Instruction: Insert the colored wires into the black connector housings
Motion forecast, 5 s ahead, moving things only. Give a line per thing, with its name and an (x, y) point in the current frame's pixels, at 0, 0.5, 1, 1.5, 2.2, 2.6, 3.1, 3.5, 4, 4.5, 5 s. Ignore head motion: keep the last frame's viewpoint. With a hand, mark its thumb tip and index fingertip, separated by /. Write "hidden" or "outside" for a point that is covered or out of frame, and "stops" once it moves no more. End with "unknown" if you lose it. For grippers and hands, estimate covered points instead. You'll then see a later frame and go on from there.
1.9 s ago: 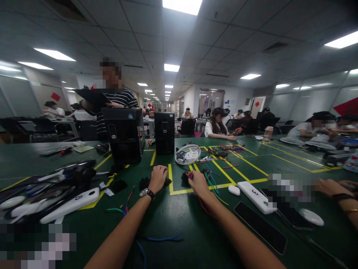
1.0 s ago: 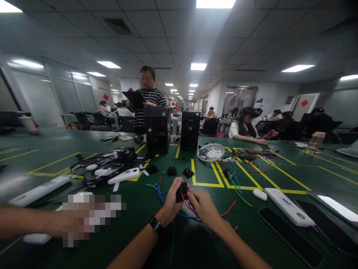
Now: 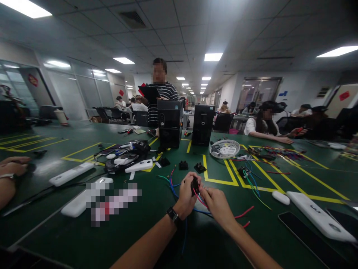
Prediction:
black connector housing: (195, 186) (194, 186) (194, 187) (194, 188) (195, 187) (194, 188) (193, 190) (191, 183) (183, 175) (187, 177) (191, 186)
red wire: (239, 217) (237, 215) (236, 212) (235, 209) (236, 211) (238, 209) (237, 205) (238, 196) (217, 198) (236, 209) (236, 209)
red wire: (204, 204) (201, 204) (201, 205) (203, 207) (204, 207) (207, 210) (207, 210) (208, 207) (192, 225) (198, 194) (246, 225)
blue wire: (201, 211) (201, 212) (200, 211) (199, 211) (197, 210) (198, 211) (196, 210) (196, 208) (193, 208) (193, 207) hidden
left hand: (195, 176)/(196, 178) (195, 178)/(196, 178) (195, 178)/(197, 179) (195, 178)/(197, 180) (196, 180)/(198, 181) (194, 179)/(197, 181) (195, 180)/(198, 183) (191, 174)/(194, 174) (181, 165)/(183, 163) (187, 168)/(186, 166) (190, 173)/(195, 178)
right hand: (201, 188)/(205, 203) (200, 189)/(205, 204) (201, 189)/(206, 205) (200, 191)/(204, 207) (198, 192)/(201, 206) (201, 191)/(203, 206) (201, 195)/(201, 207) (206, 191)/(205, 203) (198, 172)/(195, 175) (196, 188)/(197, 188) (196, 189)/(196, 195)

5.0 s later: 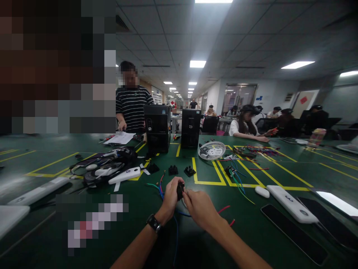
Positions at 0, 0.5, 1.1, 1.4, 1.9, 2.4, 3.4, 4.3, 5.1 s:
black connector housing: (180, 191) (182, 189) (170, 185) (164, 182) (176, 189) (176, 190) stops
red wire: (231, 223) (220, 224) (189, 202) (192, 206) (217, 217) stops
blue wire: hidden hidden hidden (181, 215) (187, 217) (181, 212) (181, 212) (182, 214) (192, 206)
left hand: (178, 177)/(184, 182) (180, 180)/(182, 178) (172, 176)/(173, 174) (166, 171)/(169, 170) (175, 174)/(179, 174) (176, 177)/(177, 179) (176, 178)/(176, 179) (176, 179)/(175, 178) (177, 181)/(176, 180)
right hand: (185, 193)/(185, 199) (183, 199)/(183, 204) (187, 197)/(188, 203) (192, 182)/(187, 191) (179, 199)/(176, 214) (180, 199)/(183, 212) (181, 200)/(183, 215) (183, 201)/(185, 216) (176, 208)/(175, 217)

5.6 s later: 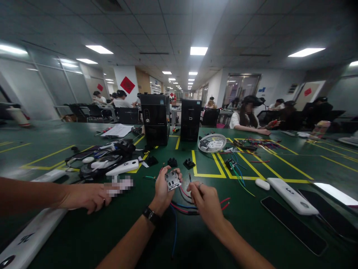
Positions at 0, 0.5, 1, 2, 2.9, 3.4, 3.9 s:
black connector housing: (172, 180) (177, 169) (203, 168) hidden (200, 164) stops
black connector housing: (230, 164) (230, 164) (230, 164) (206, 161) (178, 187) stops
blue wire: (190, 207) (180, 208) (193, 207) (193, 207) hidden hidden hidden
green wire with yellow tip: (242, 185) (242, 185) (242, 185) (205, 174) (189, 214) (188, 209) (222, 220)
blue wire: (240, 173) (240, 173) (240, 173) hidden (188, 207) hidden hidden
left hand: (168, 168)/(169, 166) (172, 154)/(176, 160) (206, 154)/(205, 156) (202, 152)/(207, 152) (180, 177)/(185, 176) stops
right hand: (190, 186)/(187, 196) (182, 206)/(175, 199) (216, 185)/(210, 184) (204, 177)/(206, 173) (187, 188)/(186, 198) (187, 191)/(186, 197) (186, 193)/(187, 196)

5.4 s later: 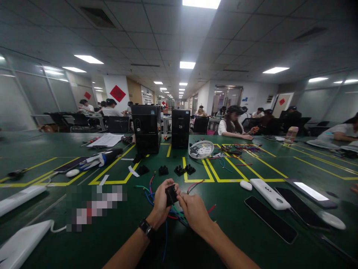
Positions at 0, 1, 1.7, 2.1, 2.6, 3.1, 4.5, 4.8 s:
green wire with yellow tip: (179, 217) (180, 216) (206, 217) (178, 217) (177, 216) (187, 220) (205, 216) (208, 214)
blue wire: (177, 210) (176, 210) (173, 209) (174, 209) (173, 209) (175, 210) (178, 198) (173, 208)
red wire: (194, 185) (190, 186) (189, 185) stops
left hand: (173, 184)/(173, 182) (172, 184)/(173, 183) (171, 183)/(172, 183) (171, 184)/(171, 183) (169, 183)/(169, 180) (167, 179)/(169, 177) (170, 184)/(168, 181) (171, 184)/(169, 181)
right hand: (180, 196)/(182, 204) (180, 196)/(181, 204) (175, 198)/(176, 207) (179, 197)/(180, 206) (177, 199)/(179, 206) (182, 187)/(179, 189) (172, 204)/(172, 208) (177, 202)/(178, 204)

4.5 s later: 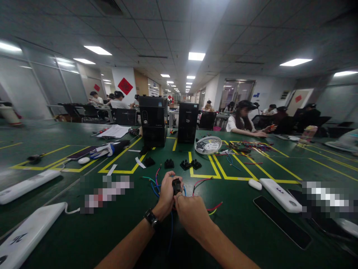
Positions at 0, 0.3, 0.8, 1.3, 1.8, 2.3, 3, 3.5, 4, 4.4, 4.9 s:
green wire with yellow tip: (213, 212) (216, 211) (215, 210) (220, 211) (225, 206) (222, 210) (217, 212) (218, 211) (212, 211) stops
blue wire: (185, 192) (179, 202) (184, 191) (183, 189) (185, 203) stops
left hand: (177, 177)/(174, 174) (178, 177)/(176, 174) (176, 176)/(173, 173) (172, 173)/(169, 171) (172, 170)/(171, 169) (172, 173)/(169, 171) stops
right hand: (179, 197)/(179, 201) (183, 196)/(185, 198) (182, 198)/(183, 202) (185, 195)/(186, 199) (190, 189)/(187, 186) (183, 196)/(184, 205) (180, 200)/(180, 206) (183, 197)/(183, 205) (176, 204)/(177, 211) (181, 200)/(181, 206) (180, 203)/(180, 208)

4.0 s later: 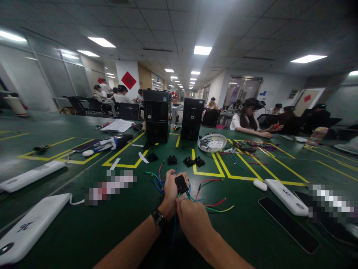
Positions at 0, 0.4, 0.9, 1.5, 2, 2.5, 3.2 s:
black connector housing: (181, 185) (180, 183) (180, 184) (171, 176) (191, 185) (211, 162) hidden
black connector housing: (172, 160) (172, 160) (172, 160) (172, 160) (172, 160) (172, 160) (180, 159)
black connector housing: (152, 157) (152, 157) (152, 157) (152, 157) (152, 157) (155, 155) (173, 156)
green wire with yellow tip: (217, 211) (220, 211) (219, 210) (218, 211) (202, 205) stops
left hand: (180, 174)/(174, 170) (179, 172)/(175, 169) (179, 172)/(176, 168) (165, 163)/(164, 163) (183, 165)/(185, 166) (158, 160)/(161, 148) (177, 160)/(182, 156)
right hand: (180, 201)/(181, 208) (186, 198)/(186, 204) (184, 201)/(184, 206) (185, 196)/(181, 193) (192, 191)/(189, 175) (213, 165)/(211, 158) (199, 163)/(194, 157)

